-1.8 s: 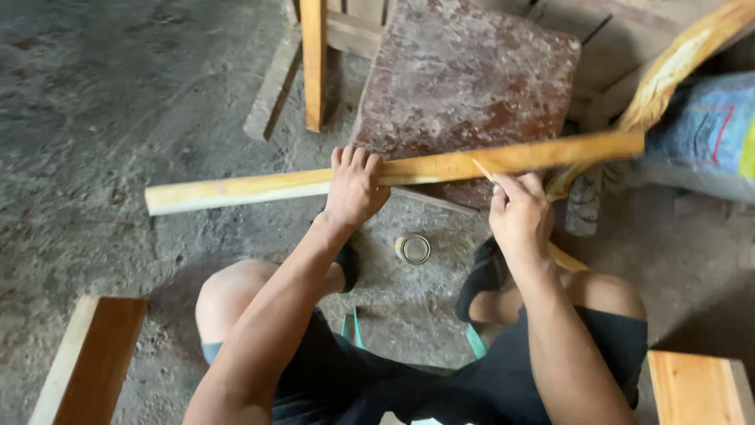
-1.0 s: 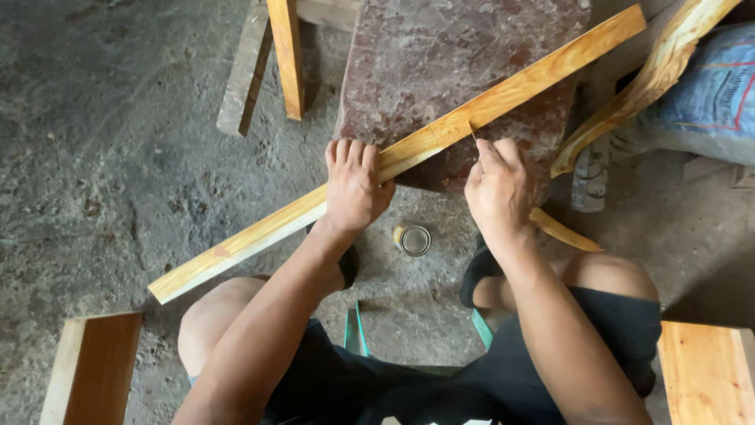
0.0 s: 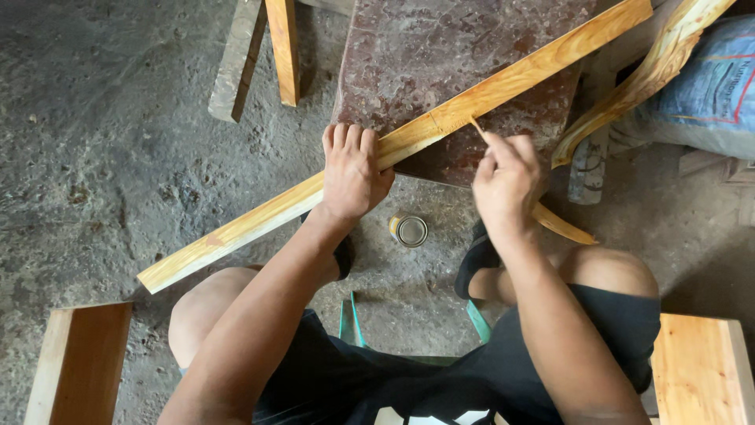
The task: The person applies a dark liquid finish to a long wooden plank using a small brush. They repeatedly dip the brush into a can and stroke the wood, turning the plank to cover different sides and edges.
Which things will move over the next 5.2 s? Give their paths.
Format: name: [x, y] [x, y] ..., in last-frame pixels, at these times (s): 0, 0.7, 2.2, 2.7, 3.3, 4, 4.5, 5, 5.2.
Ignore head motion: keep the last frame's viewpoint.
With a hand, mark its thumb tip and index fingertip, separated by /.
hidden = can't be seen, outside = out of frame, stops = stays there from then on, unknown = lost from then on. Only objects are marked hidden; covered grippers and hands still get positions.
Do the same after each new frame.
long curved wooden plank: [398, 144] [398, 146] [391, 150] [385, 152] [385, 152] [357, 143] [358, 147] [345, 146] [367, 130]
small thin applicator brush: [479, 129] [481, 133] [472, 129] [452, 139] [473, 133] [478, 174] [541, 172] [711, 202] [706, 233]
left hand: [383, 165]/[374, 142] [390, 171]/[369, 138] [390, 174]/[359, 153] [390, 175]/[357, 152] [371, 182]/[342, 166] [348, 159]/[337, 132] [406, 174]/[384, 114] [480, 128]/[483, 102] [483, 141]/[486, 119]
right hand: [490, 153]/[487, 134] [483, 158]/[478, 142] [485, 152]/[479, 133] [463, 165]/[458, 146] [478, 159]/[473, 144] [495, 187]/[492, 176] [555, 186]/[552, 176] [718, 224]/[720, 215] [710, 252]/[716, 240]

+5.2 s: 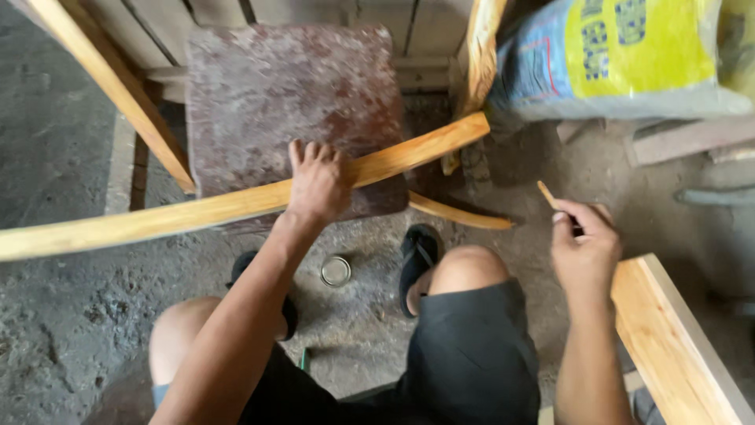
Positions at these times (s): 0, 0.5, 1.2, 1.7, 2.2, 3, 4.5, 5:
long curved wooden plank: [230, 208] [233, 199] [236, 199] [236, 207] [240, 185] [244, 181] stops
small thin applicator brush: [549, 196] [486, 163] [490, 158] [518, 161] [511, 164] [509, 194] [501, 188] [498, 183]
left hand: [346, 178]/[340, 159] [341, 196]/[341, 177] [347, 197]/[348, 175] [345, 203]/[347, 184] [354, 206]/[340, 172] [398, 209]/[383, 179] [395, 202]/[381, 171] [396, 200]/[383, 171]
right hand: [559, 212]/[557, 199] [498, 179]/[492, 165] [504, 175]/[495, 162] [518, 174]/[518, 163] [482, 194]/[489, 169] [526, 203]/[517, 189] [520, 196]/[499, 185] [515, 193]/[499, 180]

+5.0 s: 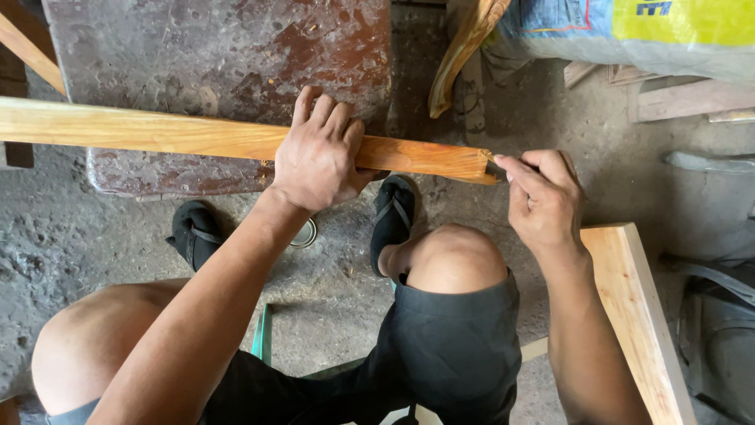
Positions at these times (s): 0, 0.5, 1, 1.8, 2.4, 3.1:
small thin applicator brush: [498, 161] [496, 159] [492, 165] [483, 154] [495, 134] [475, 151]
right hand: [517, 174]/[500, 157] [519, 179]/[501, 158] [512, 182]/[494, 163] [501, 182]/[491, 157] [517, 161]/[505, 141] [497, 175]/[483, 151]

